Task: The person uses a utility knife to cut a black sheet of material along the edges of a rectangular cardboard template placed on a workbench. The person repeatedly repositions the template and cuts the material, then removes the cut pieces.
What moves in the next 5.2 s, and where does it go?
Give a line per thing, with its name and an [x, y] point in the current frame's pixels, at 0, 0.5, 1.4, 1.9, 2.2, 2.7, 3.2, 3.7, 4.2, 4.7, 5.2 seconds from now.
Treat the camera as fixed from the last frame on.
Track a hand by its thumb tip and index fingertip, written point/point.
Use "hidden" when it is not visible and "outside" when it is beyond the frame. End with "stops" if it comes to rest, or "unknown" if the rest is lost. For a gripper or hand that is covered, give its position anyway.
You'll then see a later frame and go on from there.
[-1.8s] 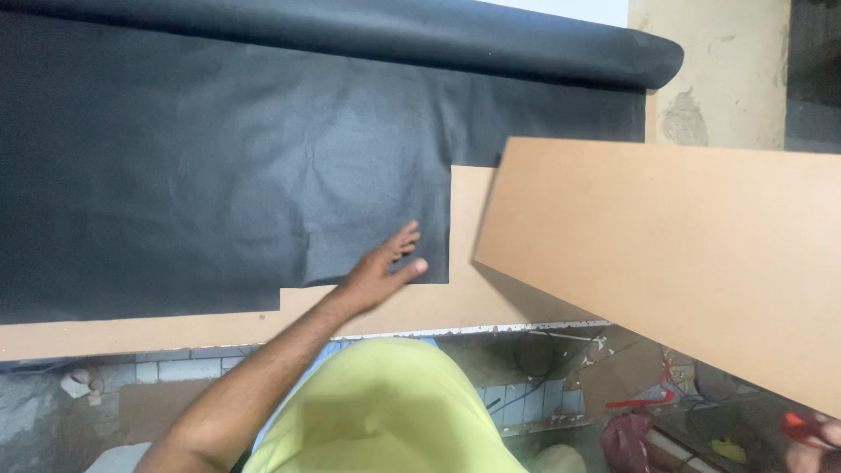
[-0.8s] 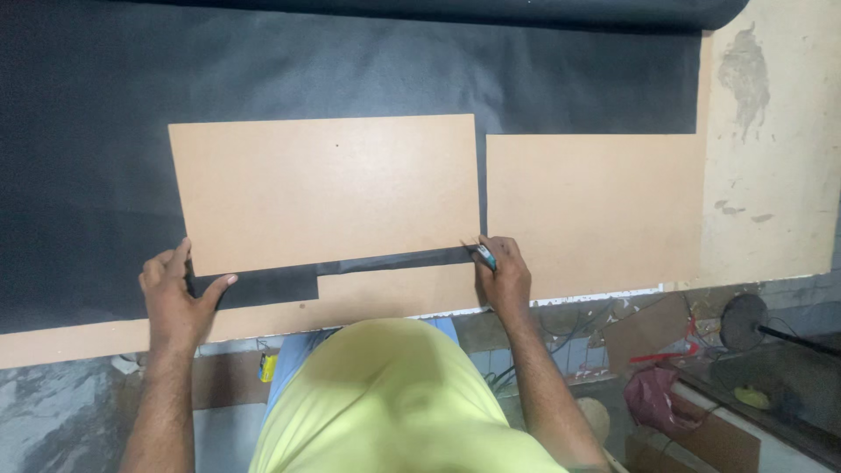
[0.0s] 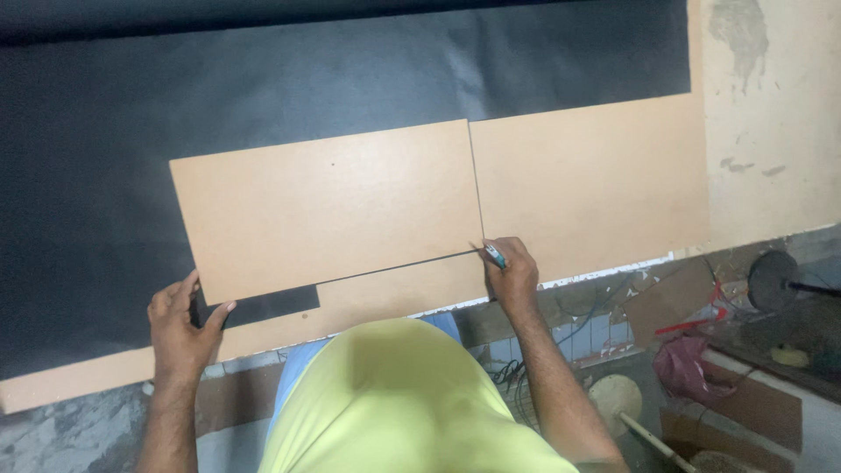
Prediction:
rectangular cardboard template: [331, 209] [336, 207] [331, 209] [349, 207] [356, 208] [353, 215] [344, 216] [354, 237] [357, 243] [373, 221] [379, 217]
teal and red utility knife: [494, 255] [495, 252] [493, 255] [493, 257] [498, 259] [498, 261] [499, 258] [514, 272] [513, 277] [517, 265] [523, 243]
left hand: [234, 308]/[197, 274] [235, 311]/[201, 282] [235, 314]/[200, 282] [236, 303]/[203, 273] [244, 307]/[212, 276] [244, 316]/[210, 287] [238, 329]/[202, 301] [255, 319]/[222, 288] [266, 328]/[229, 299] [267, 309]/[239, 284] [284, 300]/[250, 277]
right hand: [485, 252]/[486, 239] [488, 248]/[490, 237] [490, 251]/[490, 238] [485, 254]/[487, 244] [492, 257]/[491, 247] [493, 256]/[494, 247] [497, 255]/[497, 244] [513, 269]/[513, 259] [513, 280]/[512, 267] [504, 261]/[507, 263] [506, 246]/[512, 242]

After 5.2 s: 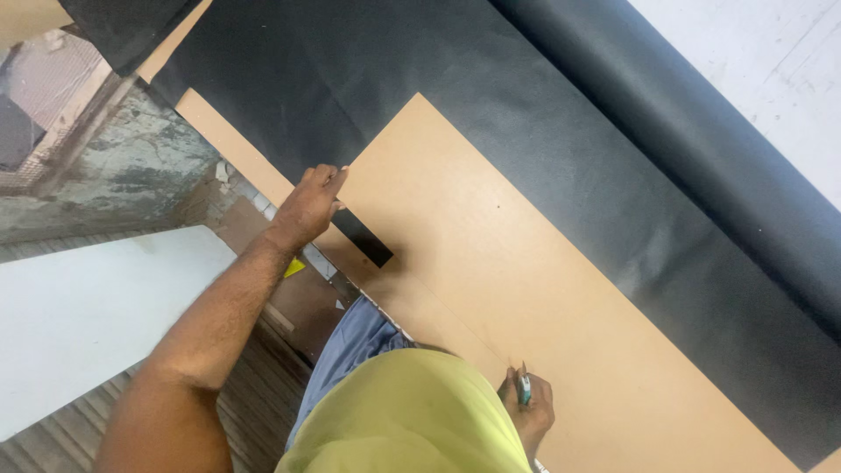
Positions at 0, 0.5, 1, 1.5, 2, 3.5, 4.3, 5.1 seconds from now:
rectangular cardboard template: [463, 243] [415, 229] [394, 222] [399, 226] [408, 227] [442, 194] [453, 181] [432, 168]
teal and red utility knife: [523, 389] [517, 256] [419, 94] [424, 102] [486, 201] [496, 374] [356, 142] hidden
left hand: [342, 208]/[346, 169] [403, 190]/[375, 123] [375, 178]/[380, 131] [379, 186]/[387, 147] [399, 194]/[390, 119] [430, 162]/[456, 106] [414, 127]/[439, 120] [383, 121]/[436, 113]
right hand: [510, 374]/[517, 377] [502, 255]/[507, 245] [412, 97]/[415, 78] [419, 110]/[420, 92] [485, 206]/[481, 185] [488, 361]/[515, 359] [344, 145]/[376, 132] [382, 54]/[412, 50]

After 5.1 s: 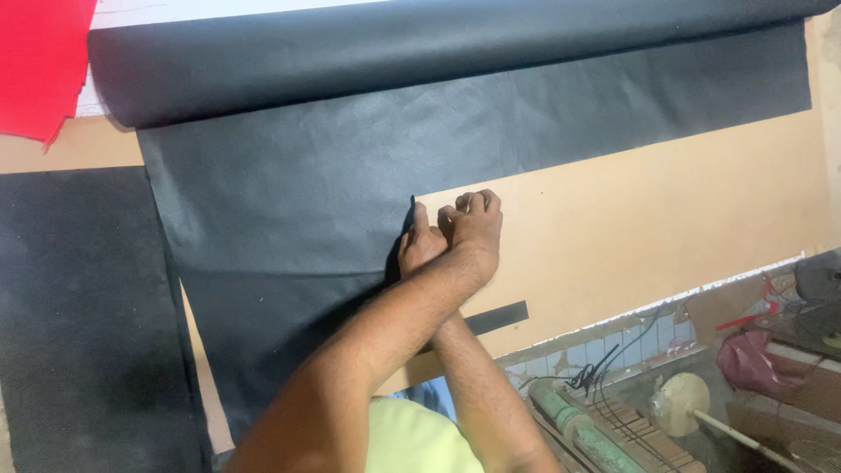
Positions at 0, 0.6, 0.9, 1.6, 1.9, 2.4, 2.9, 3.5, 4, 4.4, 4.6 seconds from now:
rectangular cardboard template: [532, 243] [559, 250] [582, 248] [653, 277] [681, 311] [677, 315] [687, 324] [664, 323] [642, 309] [642, 309] [649, 278]
teal and red utility knife: hidden hidden hidden [472, 344] [466, 311] [449, 317] [390, 372] [464, 349] [511, 348] [659, 240] [700, 235]
left hand: [461, 261]/[477, 211] [467, 239]/[484, 196] [470, 235]/[485, 197] [455, 248]/[485, 232] [435, 299]/[480, 254] [431, 303]/[481, 258] [434, 307]/[485, 257] [431, 296]/[477, 251] [394, 332]/[368, 287] [424, 308]/[398, 270] [436, 299]/[405, 267]
right hand: [413, 234]/[423, 204] [415, 245]/[423, 224] [431, 321]/[438, 298] [487, 356]/[499, 327] [497, 310]/[510, 291] [482, 315]/[491, 292] [410, 365]/[425, 334] [475, 356]/[487, 346] [514, 359]/[533, 346] [650, 261]/[676, 247] [637, 246]/[660, 229]

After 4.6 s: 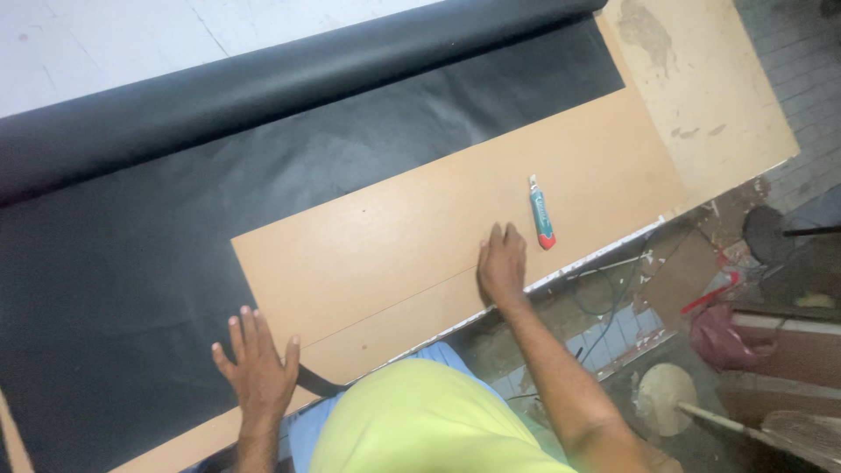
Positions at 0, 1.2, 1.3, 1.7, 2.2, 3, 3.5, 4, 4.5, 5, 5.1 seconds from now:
rectangular cardboard template: [374, 250] [385, 253] [386, 253] [420, 240] [387, 236] stops
teal and red utility knife: [541, 215] [541, 215] [541, 215] [541, 215] [541, 215] [541, 215] [541, 215] [541, 215] [541, 215] [541, 215] [529, 185]
roll of black sheet material: [328, 125] [328, 125] [328, 125] [328, 125] [328, 125] [328, 125] [328, 125] [328, 125] [328, 125] [328, 125] [299, 115]
black rectangular cut piece: hidden hidden hidden hidden [525, 219] [24, 373] outside outside stops
left hand: [293, 340]/[256, 315] [303, 340]/[267, 313] [301, 339]/[266, 311] [305, 336]/[266, 304] [314, 336]/[274, 303] outside outside outside [209, 405]/[192, 385] [305, 386]/[300, 375] [296, 392]/[291, 378]
right hand: [483, 243]/[497, 222] [498, 242]/[504, 239] [503, 240]/[509, 236] [536, 233]/[536, 222] [511, 249]/[531, 242] [176, 467]/[179, 425] [178, 461]/[187, 420] [230, 419]/[242, 384] [346, 356]/[356, 328] [498, 245]/[509, 223] [505, 227]/[521, 200]

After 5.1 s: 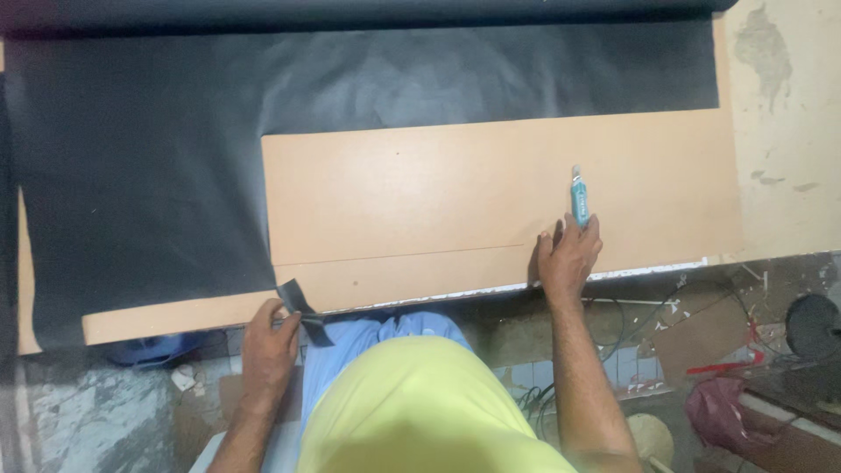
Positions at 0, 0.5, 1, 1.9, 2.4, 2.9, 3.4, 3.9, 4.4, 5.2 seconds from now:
teal and red utility knife: [580, 201] [641, 220] [745, 218] outside stops
roll of black sheet material: [374, 59] [407, 57] [490, 54] [560, 66] [498, 97] [510, 104] [512, 154] [516, 161] [494, 167] [478, 115]
left hand: [295, 328]/[295, 314] [311, 345]/[310, 336] [417, 273]/[391, 251] [536, 203]/[508, 203] [410, 133]/[412, 145] [369, 156]/[343, 178] [370, 228]/[370, 239] [405, 238]/[394, 247] [518, 185]/[478, 162] [515, 191]/[477, 178]
right hand: [544, 235]/[570, 214] [627, 242]/[654, 228] [730, 234]/[760, 226] [804, 148]/[807, 163] [787, 165]/[789, 173] [825, 158]/outside [818, 193]/outside [807, 195]/outside [644, 143]/[647, 83] [707, 102]/[732, 77]

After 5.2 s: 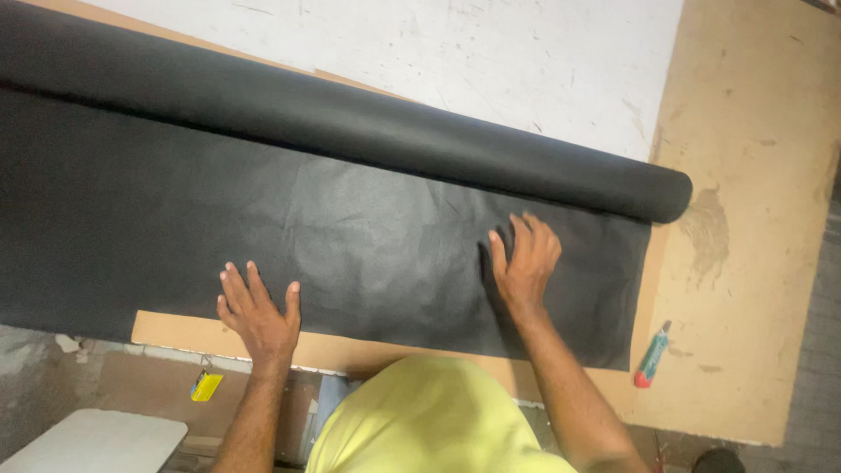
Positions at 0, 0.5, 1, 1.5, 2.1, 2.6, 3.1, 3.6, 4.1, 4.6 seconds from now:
rectangular cardboard template: [434, 352] [482, 373] [509, 383] [525, 411] [578, 376] [598, 313] [548, 286] [591, 293] [589, 288] [583, 296]
roll of black sheet material: [328, 171] [358, 145] stops
left hand: [296, 285]/[251, 266] [384, 367]/[370, 348] [390, 365]/[370, 361] [377, 418]/[382, 411] [396, 354]/[389, 342] [436, 328]/[407, 305] [433, 338]/[402, 306] [431, 342]/[410, 309] [426, 338]/[406, 307] [431, 338]/[415, 308]
right hand: [494, 237]/[516, 219] [553, 352]/[566, 343] [543, 376]/[551, 378] [578, 401]/[606, 391] [620, 389]/[628, 373] [621, 347]/[636, 331] [651, 334]/[659, 322] [639, 328]/[640, 321] [631, 332]/[637, 326] [622, 348]/[631, 342]

